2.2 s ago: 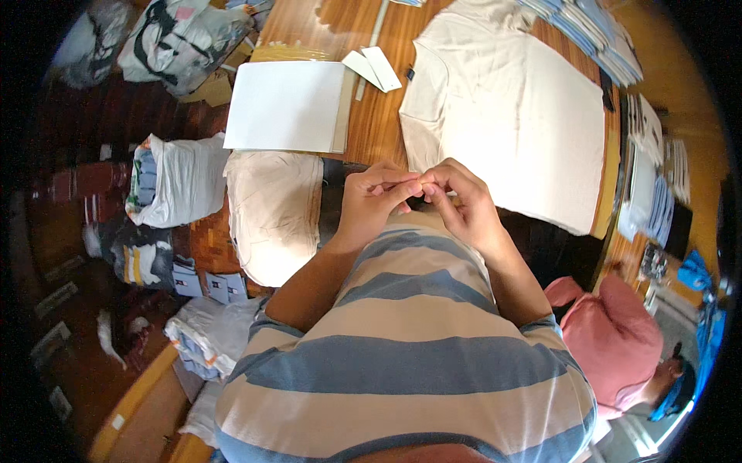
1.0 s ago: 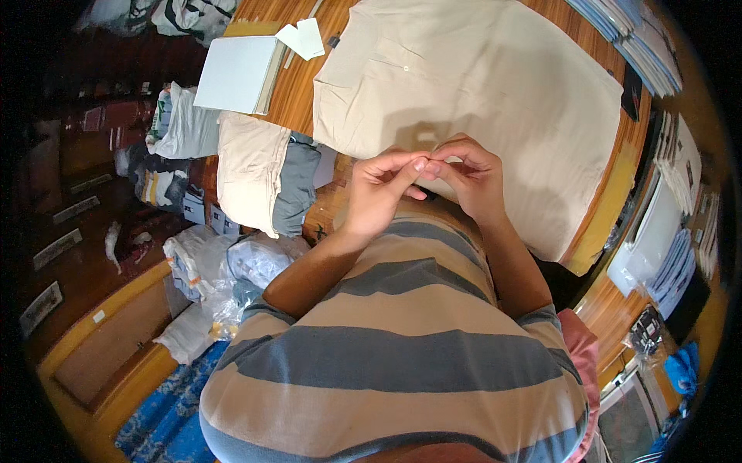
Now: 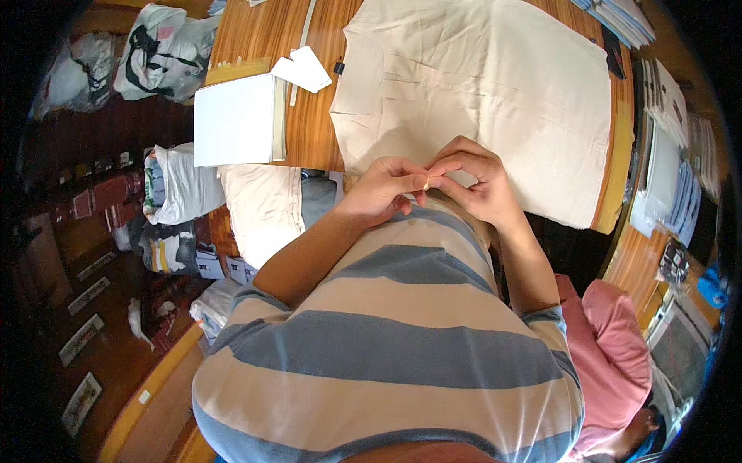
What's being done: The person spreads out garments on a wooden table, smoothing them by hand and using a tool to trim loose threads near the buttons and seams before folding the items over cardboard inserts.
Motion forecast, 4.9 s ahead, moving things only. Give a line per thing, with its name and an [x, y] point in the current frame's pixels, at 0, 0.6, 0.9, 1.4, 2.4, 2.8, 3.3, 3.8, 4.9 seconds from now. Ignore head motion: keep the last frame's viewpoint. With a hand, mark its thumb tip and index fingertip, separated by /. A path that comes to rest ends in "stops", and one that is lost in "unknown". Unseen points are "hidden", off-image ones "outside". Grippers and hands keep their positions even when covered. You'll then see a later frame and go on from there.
small strip of tape: [425, 184] [380, 152] [376, 159] [421, 155] [469, 223] hidden hidden hidden hidden
left hand: [421, 176]/[426, 181] [375, 145]/[384, 148] [374, 152]/[380, 158] [409, 166]/[415, 147] [457, 219]/[461, 217] [357, 259]/[356, 263] [353, 254]/[350, 257] [358, 135]/[355, 135] [413, 92]/[419, 83]
right hand: [434, 181]/[431, 174] [381, 158]/[383, 147] [375, 160]/[377, 155] [426, 152]/[430, 149] [479, 231]/[491, 215] [460, 221]/[464, 216] [430, 166]/[438, 163] [429, 94]/[432, 86] [436, 101]/[442, 90]

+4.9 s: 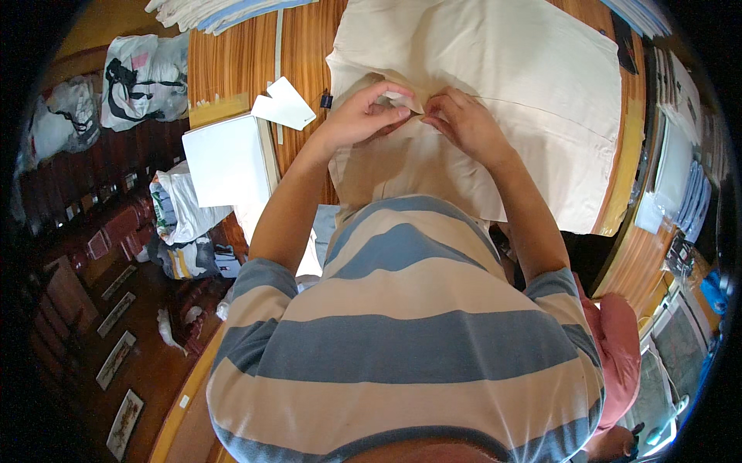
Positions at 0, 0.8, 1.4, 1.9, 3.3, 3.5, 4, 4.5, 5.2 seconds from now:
cream long-sleeved shirt: [475, 104] [474, 105] [476, 106] [476, 108] [476, 107] [476, 106] [474, 107] [475, 108] [466, 120]
left hand: [404, 116]/[410, 101] [404, 129]/[406, 111] [392, 125]/[389, 109] [382, 121]/[383, 111] [380, 119]/[377, 109] [379, 120]/[376, 112] [377, 120]/[375, 108] [362, 120]/[358, 116] [350, 149]/[349, 145]
right hand: [430, 121]/[435, 109] [430, 121]/[435, 108] [427, 119]/[433, 108] [431, 119]/[435, 110] [426, 120]/[428, 109] [428, 119]/[429, 110] [412, 126]/[416, 111] [420, 122]/[425, 109] [480, 85]/[493, 60]

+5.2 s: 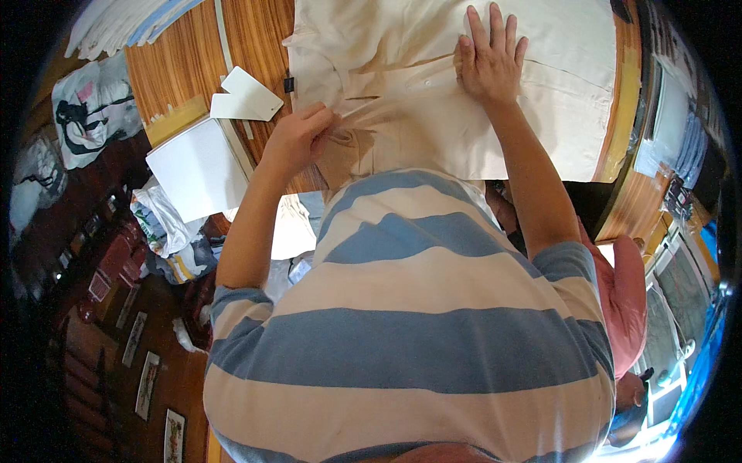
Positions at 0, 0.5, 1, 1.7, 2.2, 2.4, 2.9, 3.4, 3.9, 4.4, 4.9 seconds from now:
cream long-sleeved shirt: [452, 74] [451, 74] [449, 79] [453, 66] [456, 62] [458, 62] stops
left hand: [329, 128]/[328, 125] [345, 91]/[362, 105] [362, 101]/[370, 128] [331, 84]/[324, 94] [362, 101]/[345, 76] [359, 98]/[353, 68] [350, 96]/[349, 80] [342, 112]/[341, 89] [345, 107]/[340, 95] [345, 107]/[341, 96] [345, 103]/[347, 89]
right hand: [466, 37]/[478, 8] [465, 40]/[476, 9] [468, 40]/[479, 10] [425, 53]/[422, 35] [360, 73]/[361, 65] [361, 69]/[357, 65] [393, 89]/[388, 71] [396, 87]/[391, 75] [406, 91]/[405, 80] stops

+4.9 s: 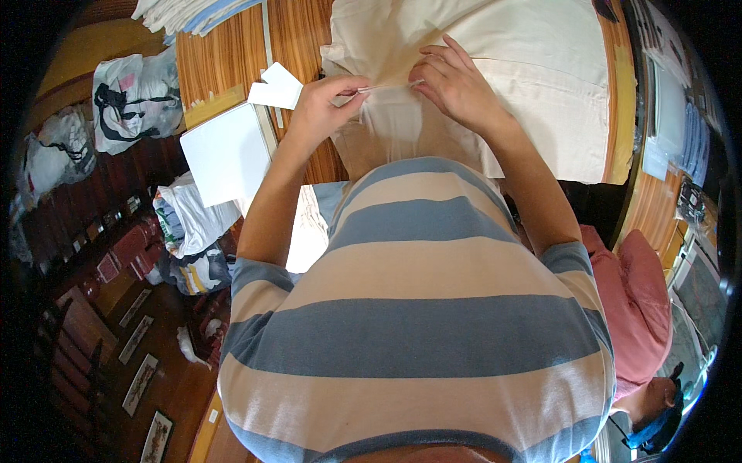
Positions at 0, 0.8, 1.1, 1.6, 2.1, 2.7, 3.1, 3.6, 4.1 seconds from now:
cream long-sleeved shirt: [468, 69] [467, 73] [466, 72] [466, 74] [464, 73] [465, 74] [465, 74] [473, 73] [485, 75]
left hand: [367, 96]/[368, 84] [361, 96]/[362, 86] [361, 95]/[363, 85] [361, 96]/[367, 84] [372, 100]/[374, 90] [365, 93]/[368, 72] [365, 96]/[365, 77] [351, 143]/[348, 133] [392, 176]/[384, 165]
right hand: [417, 88]/[416, 75] [418, 88]/[418, 76] [419, 88]/[419, 77] [421, 88]/[420, 77] [426, 88]/[425, 75] [423, 90]/[420, 77] [423, 90]/[422, 77] [472, 154]/[473, 139] [576, 185]/[572, 186]

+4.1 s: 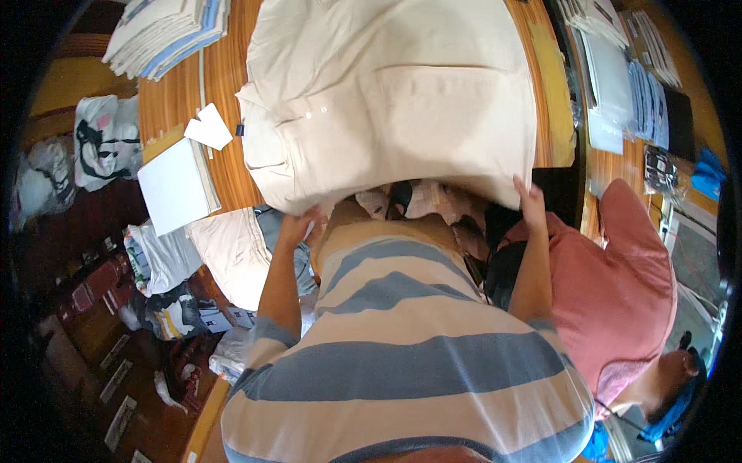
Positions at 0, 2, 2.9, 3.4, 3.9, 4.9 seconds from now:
cream long-sleeved shirt: [394, 93] hidden [363, 89] [374, 99] [372, 84] [315, 96]

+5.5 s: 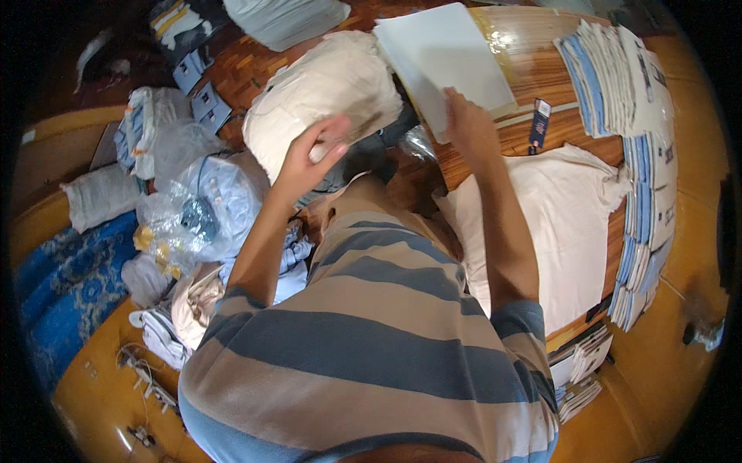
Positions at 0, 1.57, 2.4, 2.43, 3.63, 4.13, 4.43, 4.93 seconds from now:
cream long-sleeved shirt: [543, 237] [543, 237] [528, 259] [526, 262] [538, 241] [542, 240] [526, 235] [559, 242]
cardboard insert sheet: [446, 69] [541, 243] [526, 197] [527, 198] hidden hidden hidden hidden
left hand: [347, 150]/[340, 116] [523, 164]/[547, 144] [481, 191]/[500, 175] [481, 190]/[500, 174] [535, 166]/[529, 147] [554, 225]/[562, 220] [562, 221]/[571, 214] [507, 156]/[512, 132]
right hand: [445, 108]/[447, 93] [537, 287]/[536, 283] [533, 239]/[528, 257] [534, 243]/[529, 264] [550, 325]/[545, 319] [547, 226]/[555, 224] [547, 318]/[554, 315] [508, 210]/[505, 202]

